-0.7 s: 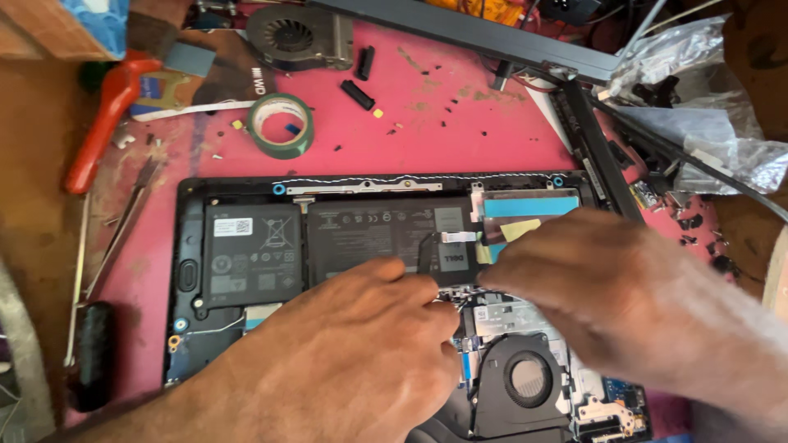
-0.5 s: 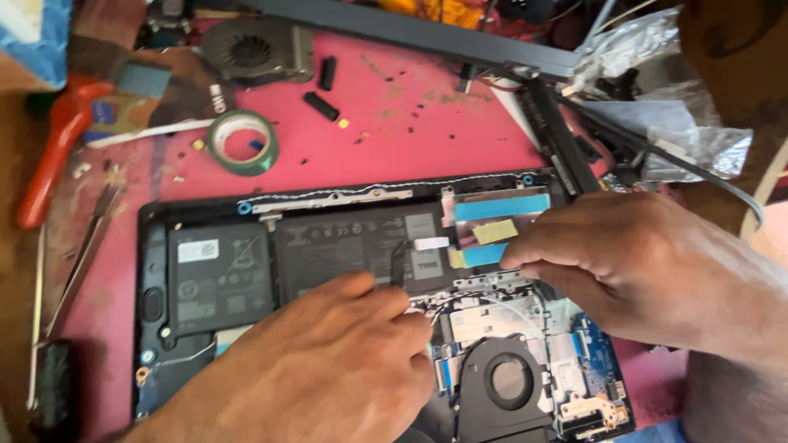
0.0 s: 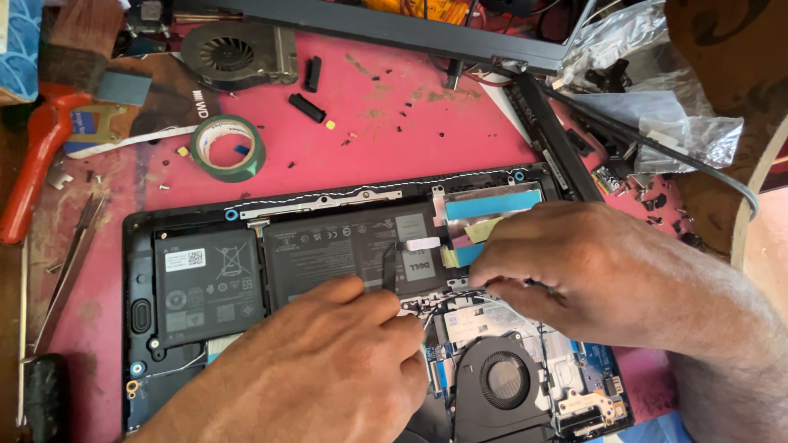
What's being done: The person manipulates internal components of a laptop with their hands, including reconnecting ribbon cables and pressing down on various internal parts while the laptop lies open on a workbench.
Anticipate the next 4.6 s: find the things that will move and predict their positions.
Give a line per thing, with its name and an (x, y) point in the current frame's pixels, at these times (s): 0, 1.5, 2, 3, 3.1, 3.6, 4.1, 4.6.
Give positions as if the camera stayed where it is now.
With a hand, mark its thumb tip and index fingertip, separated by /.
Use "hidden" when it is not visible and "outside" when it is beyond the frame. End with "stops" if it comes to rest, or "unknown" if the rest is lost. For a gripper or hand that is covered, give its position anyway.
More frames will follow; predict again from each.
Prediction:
thin black and white antenna wires: (453, 294) (444, 308) (452, 299) (450, 298) (449, 298) (454, 298) (453, 299) (465, 304)
left hand: (393, 410)/(375, 388) (385, 392)/(381, 370) (384, 394)/(376, 376) (388, 395)/(382, 374) (388, 395)/(380, 373) (381, 393)/(374, 377) (382, 402)/(369, 382) (400, 408)/(379, 386)
right hand: (497, 305)/(483, 281) (498, 317)/(482, 296) (526, 327)/(511, 303) (507, 319)/(492, 295) (519, 318)/(496, 298) (551, 314)/(500, 294) (554, 311)/(498, 297) (544, 290)/(488, 278)

